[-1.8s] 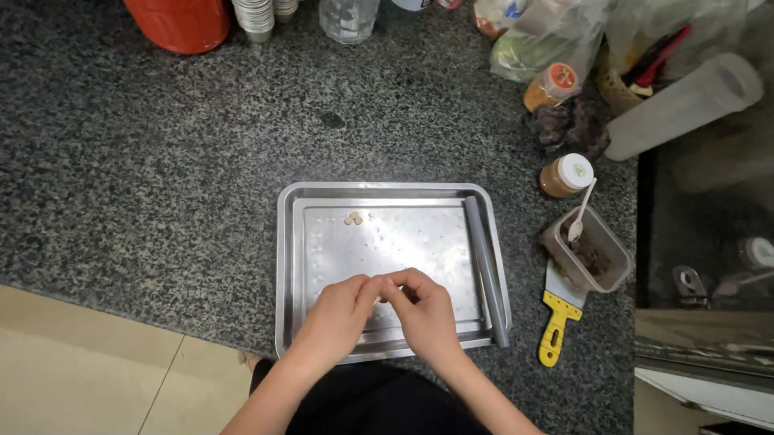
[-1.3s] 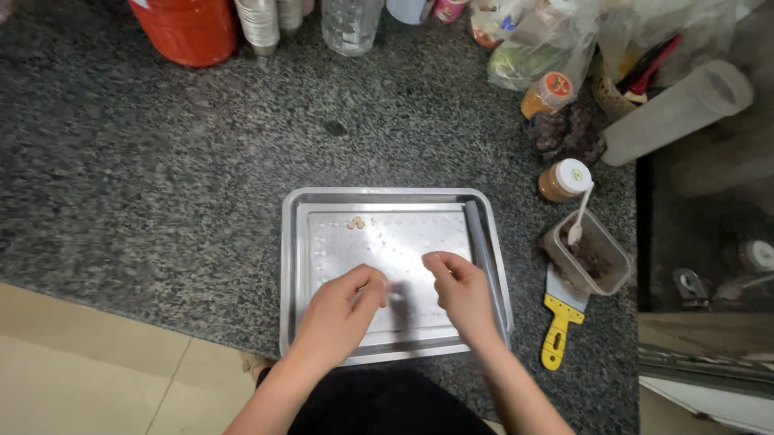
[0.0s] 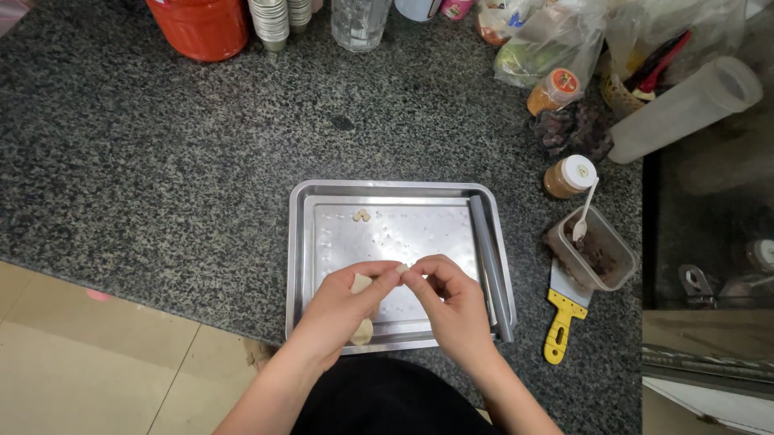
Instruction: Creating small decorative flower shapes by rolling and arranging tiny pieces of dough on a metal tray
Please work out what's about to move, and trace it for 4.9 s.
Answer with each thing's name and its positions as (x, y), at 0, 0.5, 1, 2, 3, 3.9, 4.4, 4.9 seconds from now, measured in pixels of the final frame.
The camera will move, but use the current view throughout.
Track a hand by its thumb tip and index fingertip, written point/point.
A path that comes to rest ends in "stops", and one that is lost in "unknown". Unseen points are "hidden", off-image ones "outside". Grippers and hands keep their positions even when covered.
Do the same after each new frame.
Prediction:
large lump of pale dough: (362, 319) (361, 291) (364, 296) (369, 294) (370, 295) (358, 284) (378, 279) (370, 282)
tiny dough ball: (402, 269) (400, 271) (402, 269) (404, 277) (413, 278) (443, 262) (428, 276) (423, 272)
left hand: (397, 273)/(403, 272) (395, 275)/(399, 266) (395, 269)/(408, 280) (409, 282)/(418, 300) (406, 285)/(406, 306) (382, 275)/(405, 266) (424, 271)/(425, 275) (410, 262)/(418, 280)
right hand: (407, 274)/(407, 280) (408, 274)/(399, 275) (405, 274)/(408, 271) (419, 280)/(399, 262) (411, 283)/(402, 280) (439, 265)/(434, 254) (426, 284)/(440, 248) (424, 279)/(425, 276)

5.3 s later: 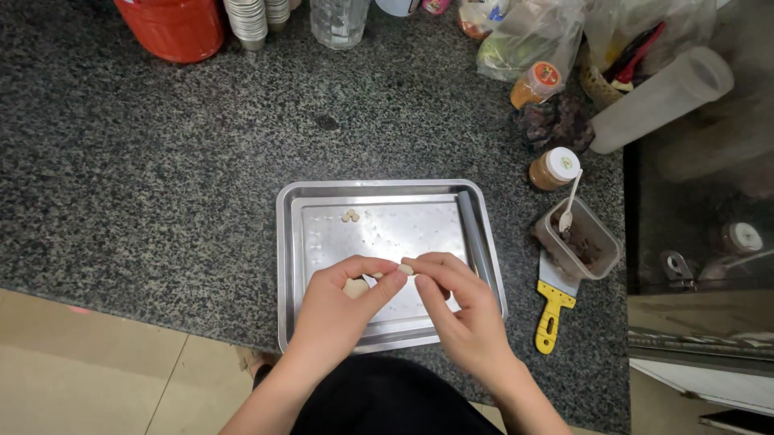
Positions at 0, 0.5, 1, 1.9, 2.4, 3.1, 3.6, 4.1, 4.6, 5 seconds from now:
large lump of pale dough: (356, 290) (360, 344) (358, 332) (349, 306) (355, 307) (359, 308) (340, 298) (347, 332) (333, 327) (301, 315)
tiny dough ball: (405, 269) (407, 296) (399, 286) (396, 276) (395, 271) (394, 274) (366, 264) (382, 276) (367, 269) (354, 225)
left hand: (401, 277)/(399, 273) (398, 293)/(395, 320) (389, 282)/(398, 284) (387, 283)/(397, 272) (388, 282)/(404, 280) (394, 286)/(409, 280) (370, 268)/(387, 273) (376, 278)/(388, 290) (354, 274)/(365, 284) (310, 273)/(322, 261)
right hand: (420, 278)/(401, 267) (415, 296)/(412, 289) (412, 284)/(403, 289) (404, 283)/(396, 284) (403, 279)/(404, 279) (397, 285)/(402, 280) (401, 277)/(387, 269) (389, 277)/(376, 272) (368, 274)/(363, 269) (356, 230)/(357, 227)

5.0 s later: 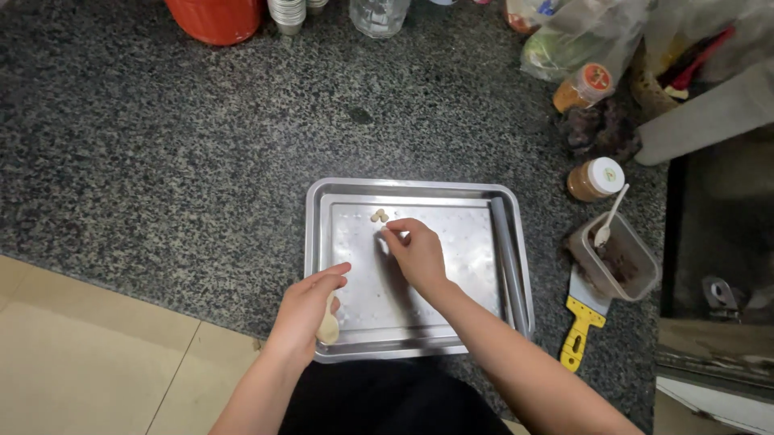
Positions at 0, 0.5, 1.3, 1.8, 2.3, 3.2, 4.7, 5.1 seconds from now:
large lump of pale dough: (328, 321) (330, 306) (341, 298) (373, 307) (384, 314) (389, 320) (383, 351) (380, 345)
left hand: (339, 280)/(351, 267) (336, 264)/(348, 253) (351, 250)/(362, 252) (387, 263)/(404, 264) (367, 264)/(380, 235) (368, 276)/(382, 228) (414, 283)/(419, 318) (406, 278)/(411, 309)
right hand: (385, 234)/(386, 230) (379, 224)/(378, 226) (387, 233)/(387, 237) (403, 276)/(402, 265) (403, 312)/(394, 277) (393, 331)/(382, 298) (423, 308)/(427, 295) (425, 314)/(410, 289)

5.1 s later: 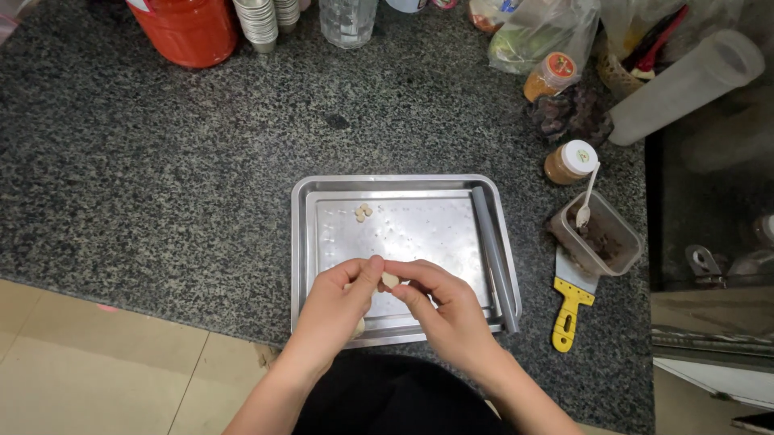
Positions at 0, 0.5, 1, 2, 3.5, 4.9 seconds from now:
large lump of pale dough: (358, 324) (353, 287) (360, 313) (356, 287) (345, 290) (358, 304)
tiny dough ball: (389, 279) (397, 269) (396, 267) (393, 264) (373, 255) (397, 259)
left hand: (378, 258)/(386, 289) (386, 267)/(398, 269) (389, 264)/(395, 263) (392, 270)/(397, 259) (374, 264)/(394, 267) (389, 262)/(401, 269)
right hand: (395, 288)/(381, 266) (395, 279)/(403, 284) (406, 268)/(401, 272) (400, 271)/(389, 268) (405, 267)/(393, 254) (404, 263)/(390, 252)

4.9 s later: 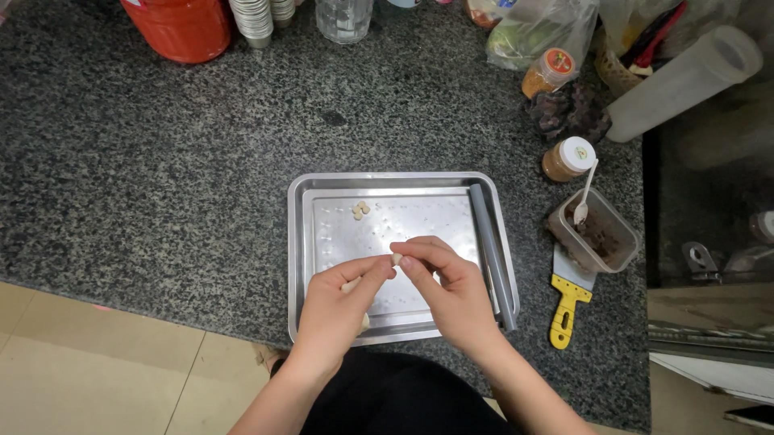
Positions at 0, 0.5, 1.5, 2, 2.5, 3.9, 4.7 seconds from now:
large lump of pale dough: (357, 304) (361, 315) (359, 320) (342, 305) (339, 239) hidden (381, 272)
tiny dough ball: (397, 259) (393, 264) (391, 262) (389, 241) (367, 210) (368, 209) (373, 206)
left hand: (388, 262)/(400, 269) (387, 267)/(397, 270) (382, 261)/(393, 264) (345, 255)/(353, 249) (353, 236)/(350, 216) (359, 215)/(361, 199) (365, 218)/(375, 221)
right hand: (403, 263)/(390, 251) (393, 276)/(384, 257) (392, 274)/(383, 251) (390, 247)/(385, 239) (369, 217)/(371, 213) (364, 217)/(367, 205) (389, 269)/(385, 257)

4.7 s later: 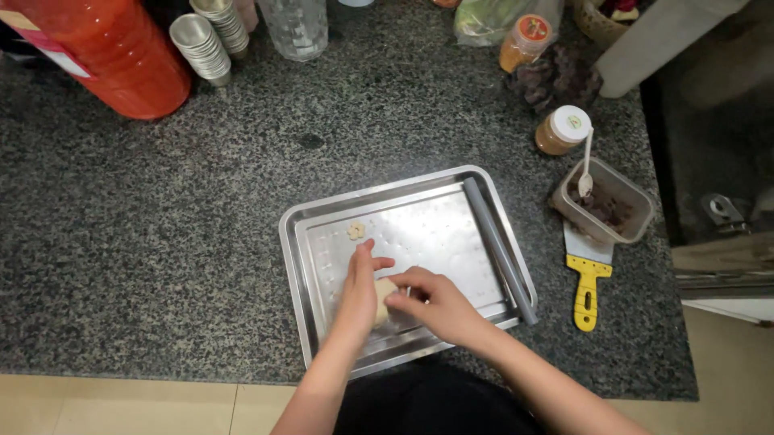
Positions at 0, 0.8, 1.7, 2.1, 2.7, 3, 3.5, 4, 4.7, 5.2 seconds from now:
large lump of pale dough: (383, 298) (418, 343) (387, 336) (306, 324) (380, 299) (449, 322) (470, 290) (491, 310) (484, 310) (487, 326)
tiny dough ball: hidden hidden hidden (404, 294) (434, 294) (486, 284) (516, 262) (522, 264) (519, 276) (520, 278)
left hand: (355, 249)/(369, 244) (432, 302)/(451, 327) (413, 327)/(421, 327) (335, 311)/(349, 306) (418, 289)/(420, 290) (462, 267)/(471, 301) (501, 267)/(499, 261) (518, 258)/(506, 252) (519, 277)/(518, 276) (514, 275)/(504, 256)
right hand: (388, 299)/(384, 284) (434, 337)/(424, 298) (434, 311)/(430, 322) (382, 294)/(398, 266) (455, 298)/(462, 273) (515, 283)/(504, 283) (543, 267)/(530, 257) (533, 269)/(527, 252) (524, 282)/(512, 278) (532, 282)/(523, 281)

